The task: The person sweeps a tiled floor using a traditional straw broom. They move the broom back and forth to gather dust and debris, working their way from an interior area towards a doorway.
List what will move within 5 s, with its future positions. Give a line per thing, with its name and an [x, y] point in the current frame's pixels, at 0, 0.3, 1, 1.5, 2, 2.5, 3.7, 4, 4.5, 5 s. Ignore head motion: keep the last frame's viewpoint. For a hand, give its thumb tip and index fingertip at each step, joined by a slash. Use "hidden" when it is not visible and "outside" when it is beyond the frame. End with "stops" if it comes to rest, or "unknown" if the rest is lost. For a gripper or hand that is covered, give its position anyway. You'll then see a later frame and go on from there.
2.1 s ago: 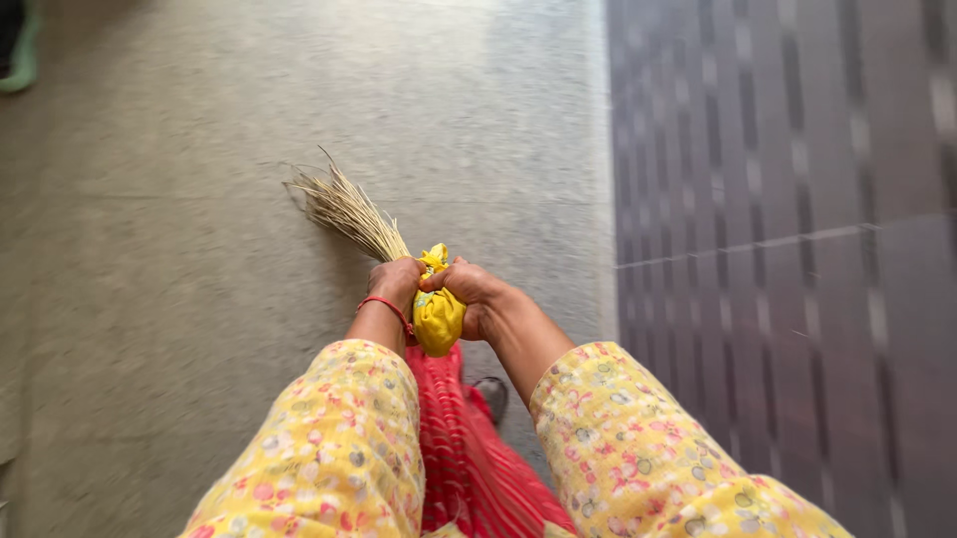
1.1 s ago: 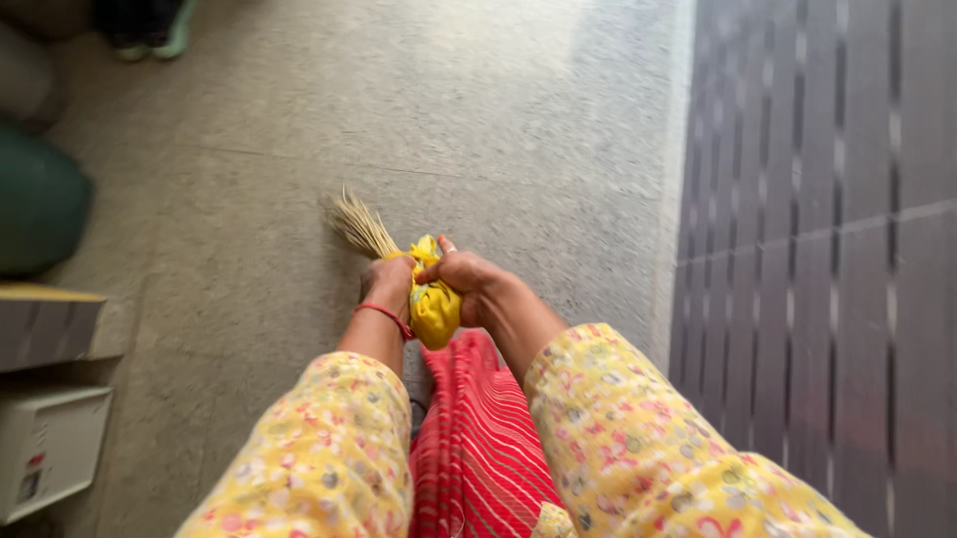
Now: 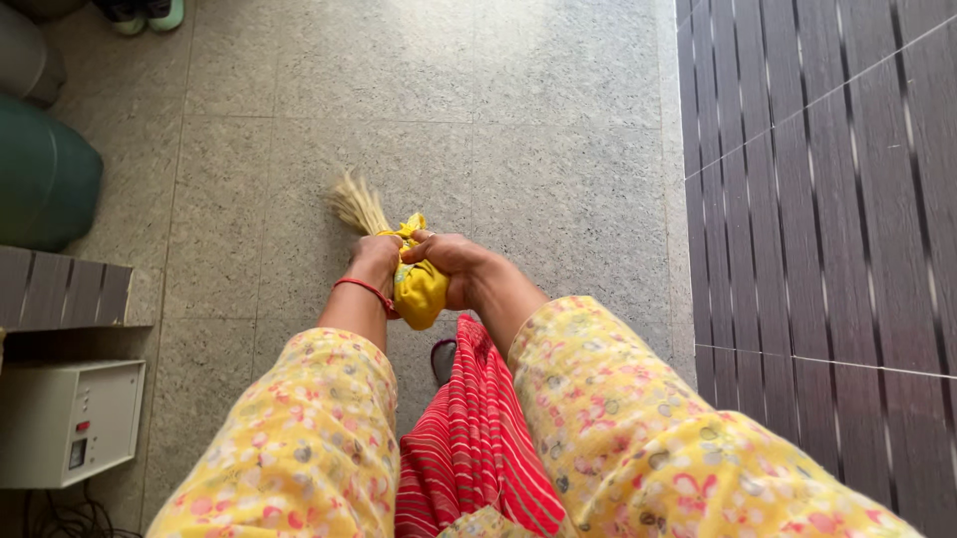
straw broom with yellow wrapped handle: [384, 236] [464, 290] [509, 364] [416, 440] [547, 453] [441, 516] outside outside outside outside
left hand: [400, 238]/[403, 244] [478, 300]/[479, 303] [503, 375]/[511, 371] [428, 442]/[424, 440] [538, 453]/[538, 456] [451, 525]/[435, 522] outside outside outside outside
right hand: [402, 253]/[399, 231] [489, 320]/[487, 290] [505, 416]/[511, 373] [434, 475]/[447, 423] [534, 502]/[548, 467] outside/[458, 526] outside outside outside outside

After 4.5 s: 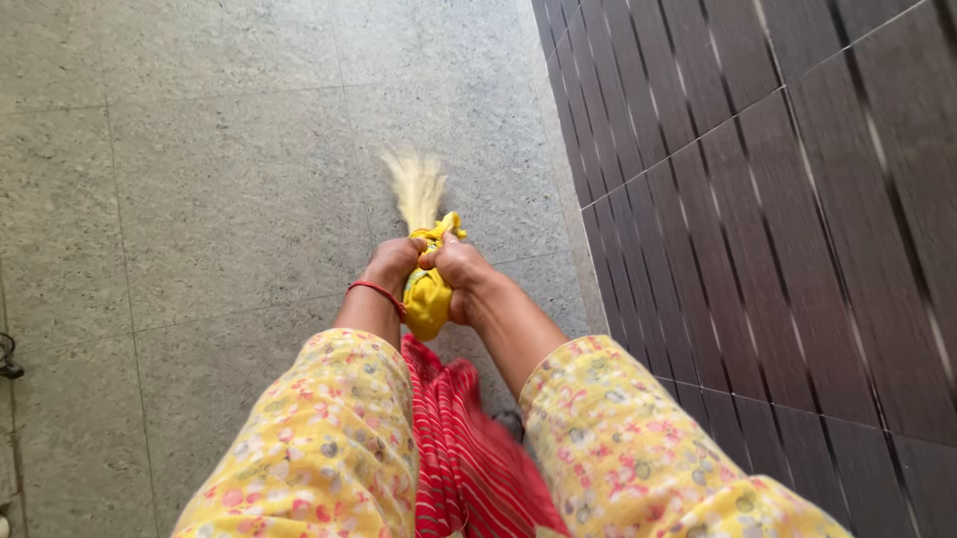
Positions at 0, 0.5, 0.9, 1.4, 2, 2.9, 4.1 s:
straw broom with yellow wrapped handle: [422, 232] [372, 330] [387, 387] [475, 370] [244, 532] outside outside
left hand: [426, 239]/[438, 248] [376, 338]/[377, 346] [398, 381]/[399, 381] [473, 376]/[477, 380] [259, 535]/[262, 532] outside/[516, 533] outside
right hand: [421, 259]/[433, 231] [383, 366]/[395, 329] [414, 422]/[407, 384] [477, 414]/[487, 371] outside/[286, 506] outside outside

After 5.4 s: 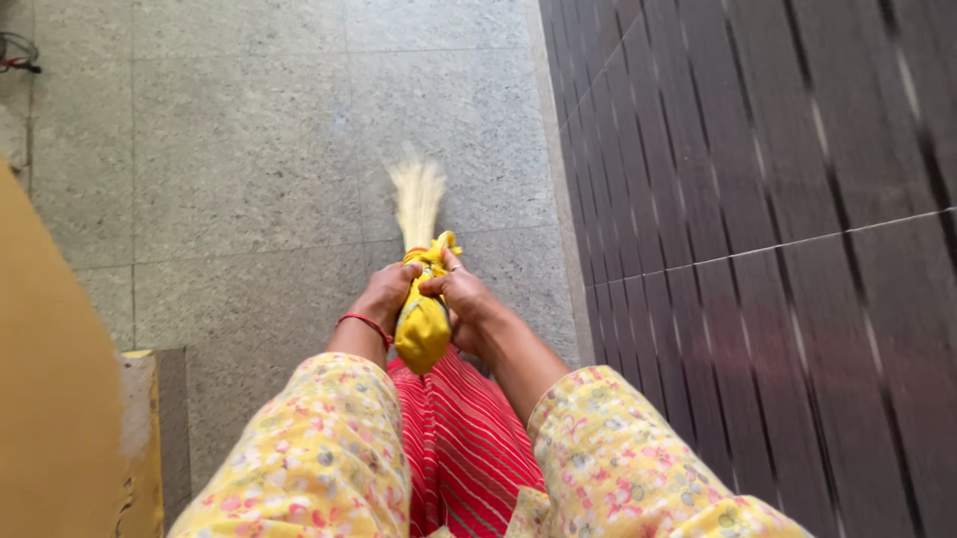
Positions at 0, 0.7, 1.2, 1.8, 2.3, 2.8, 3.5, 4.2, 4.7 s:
straw broom with yellow wrapped handle: [419, 250] [261, 386] [372, 399] [322, 477] outside outside outside outside outside
left hand: [418, 264]/[431, 264] [274, 391]/[279, 396] [387, 404]/[398, 403] [333, 475]/[350, 472] outside/[382, 532] outside outside outside outside
right hand: [420, 284]/[445, 245] [263, 426]/[292, 378] [372, 447]/[396, 404] [319, 527]/[335, 475] outside outside outside outside outside

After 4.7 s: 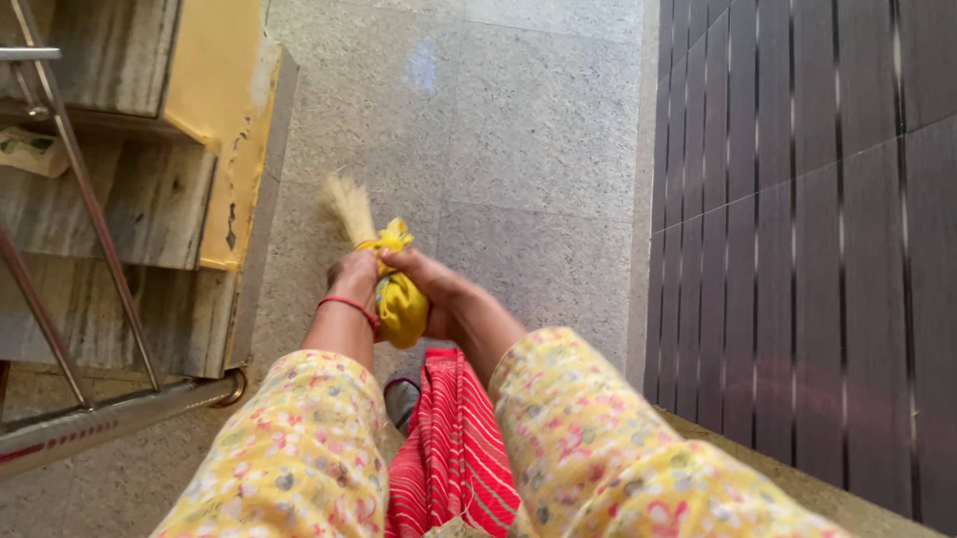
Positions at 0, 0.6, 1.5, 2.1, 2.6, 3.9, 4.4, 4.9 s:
straw broom with yellow wrapped handle: [369, 247] [449, 314] [417, 338] [462, 334] [404, 312] [403, 238] [465, 188] [429, 156]
left hand: [374, 250]/[379, 260] [461, 323]/[472, 331] [433, 343]/[436, 352] [475, 350]/[466, 333] [423, 326]/[407, 313] [430, 261]/[396, 244] [482, 217]/[451, 191] [459, 172]/[418, 154]
right hand: [380, 253]/[368, 260] [442, 355]/[471, 323] [415, 387]/[443, 335] [441, 415]/[488, 354] [400, 386]/[440, 332] [417, 298]/[438, 257] [458, 238]/[496, 219] [424, 233]/[473, 178]

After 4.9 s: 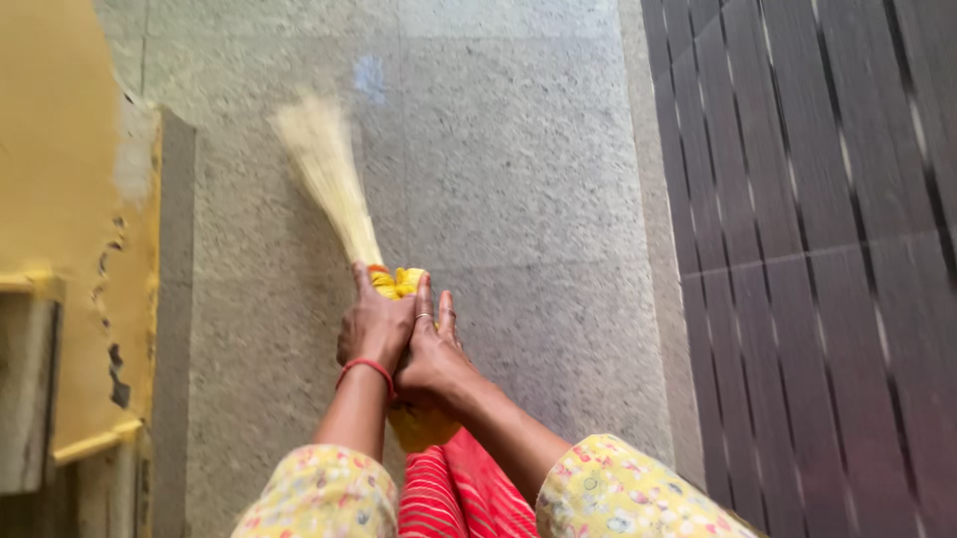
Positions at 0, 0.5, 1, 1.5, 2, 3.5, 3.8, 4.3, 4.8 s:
straw broom with yellow wrapped handle: [369, 266] [373, 211] [379, 127] [359, 79] [430, 4] outside outside outside outside
left hand: [419, 284]/[352, 262] [426, 255]/[374, 223] [416, 162]/[371, 128] [396, 94]/[349, 99] [451, 36]/[434, 33] outside outside outside outside
right hand: [380, 388]/[441, 281] [382, 308]/[450, 220] [334, 224]/[420, 161] [392, 143]/[421, 78] [417, 45]/[450, 20] outside outside outside outside

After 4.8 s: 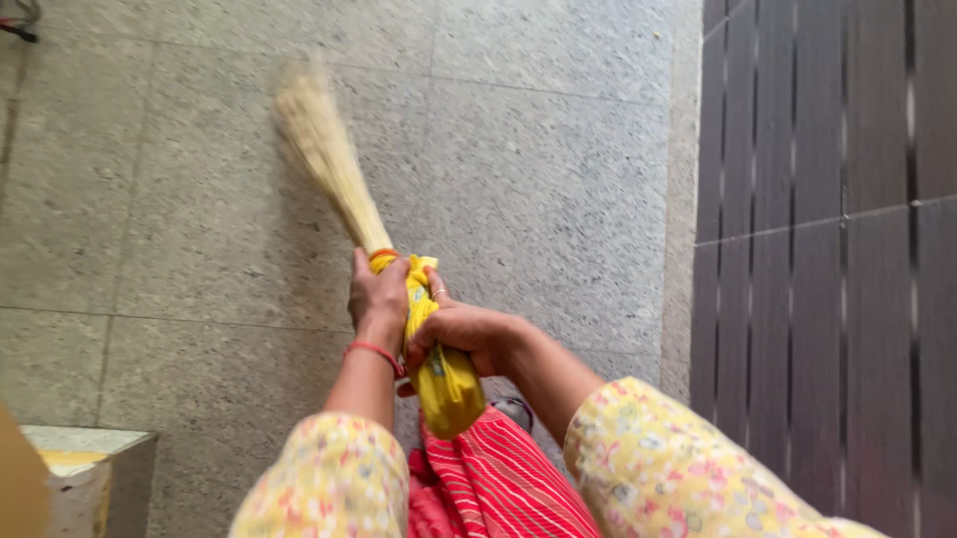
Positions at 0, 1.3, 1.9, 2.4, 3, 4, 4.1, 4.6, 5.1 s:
straw broom with yellow wrapped handle: [378, 250] [292, 61] outside outside outside outside outside outside outside
left hand: [403, 259]/[365, 249] [323, 87]/[288, 93] outside outside outside outside outside outside outside
right hand: [413, 356]/[434, 272] [304, 137]/[336, 87] outside outside outside outside outside outside outside

